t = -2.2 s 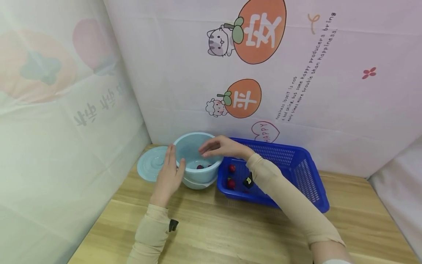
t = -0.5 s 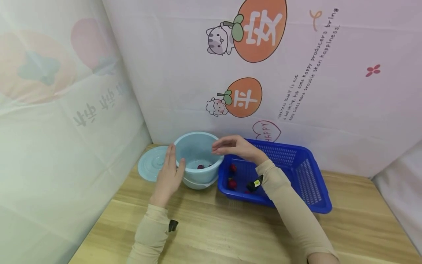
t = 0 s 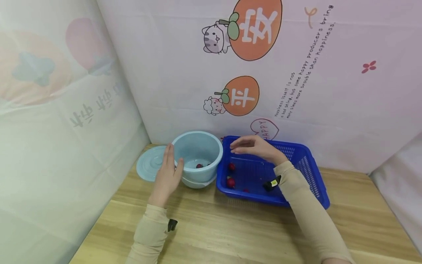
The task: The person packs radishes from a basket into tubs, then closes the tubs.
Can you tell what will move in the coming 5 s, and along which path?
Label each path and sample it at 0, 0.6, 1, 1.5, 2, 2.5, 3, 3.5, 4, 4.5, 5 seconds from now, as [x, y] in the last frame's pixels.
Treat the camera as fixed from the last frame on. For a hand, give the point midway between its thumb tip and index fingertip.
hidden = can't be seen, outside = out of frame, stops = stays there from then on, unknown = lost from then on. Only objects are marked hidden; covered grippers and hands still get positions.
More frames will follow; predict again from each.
red radish: [231, 167] [231, 167] [231, 167] [231, 167] [231, 167] [230, 166] [231, 166] [231, 165] [232, 165] [231, 159] [235, 146]
right hand: [238, 149] [242, 151] [238, 157] [237, 160] [235, 163] [234, 167] [233, 168] [234, 167] [234, 167] [234, 160] [239, 147]

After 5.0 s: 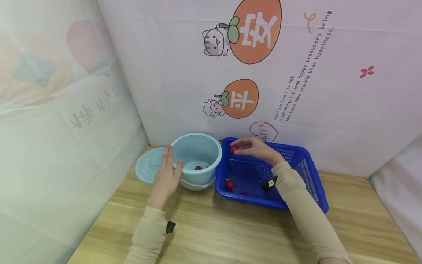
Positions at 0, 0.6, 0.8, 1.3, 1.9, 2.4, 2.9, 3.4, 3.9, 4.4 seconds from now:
red radish: [234, 148] [249, 132] [251, 131] [246, 135] [234, 140] [221, 142] [209, 145] [207, 147] [205, 151] [205, 153]
right hand: [238, 150] [253, 132] [255, 130] [252, 134] [239, 140] [225, 142] [213, 146] [212, 147] [209, 151] [208, 155]

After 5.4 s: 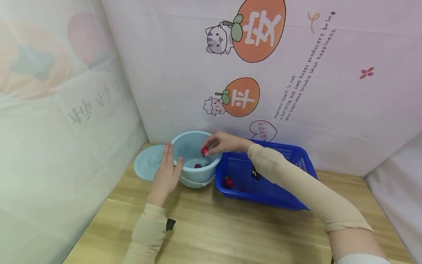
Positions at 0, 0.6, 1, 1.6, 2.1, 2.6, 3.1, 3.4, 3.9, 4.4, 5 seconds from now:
right hand: [208, 152] [207, 152] [208, 152] [211, 152] [214, 148] [215, 148] [231, 148] [244, 150] [244, 156] [236, 170] [233, 179]

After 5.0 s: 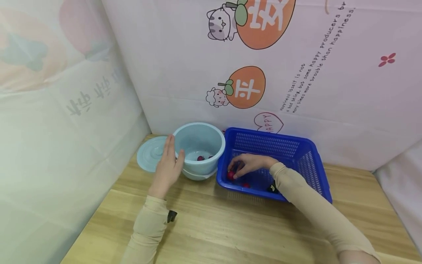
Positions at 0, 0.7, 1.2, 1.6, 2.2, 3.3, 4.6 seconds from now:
red radish with green stem: [231, 176] [231, 175] [231, 175] [232, 174] [234, 169] [246, 138] [210, 138]
right hand: [236, 174] [236, 174] [235, 175] [236, 176] [237, 170] [250, 137] [216, 138]

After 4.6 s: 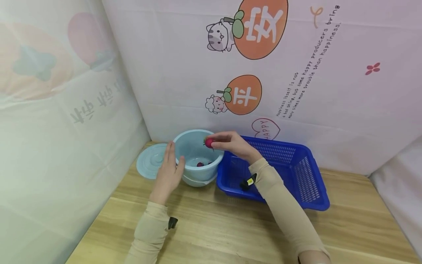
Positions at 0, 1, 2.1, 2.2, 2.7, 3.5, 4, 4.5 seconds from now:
red radish with green stem: [210, 142] [204, 152] hidden hidden hidden hidden hidden hidden
right hand: [215, 142] [208, 152] [206, 152] [206, 153] [208, 152] [212, 149] [214, 149] [237, 150]

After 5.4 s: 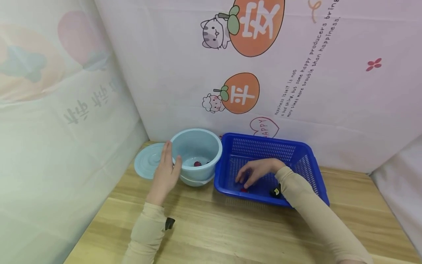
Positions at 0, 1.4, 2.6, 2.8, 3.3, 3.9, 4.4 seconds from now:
red radish: [244, 190] [245, 188] [245, 155] [248, 149] [251, 142] [229, 146] [212, 144]
right hand: [244, 184] [248, 191] [249, 156] [253, 149] [256, 143] [234, 146] [217, 144]

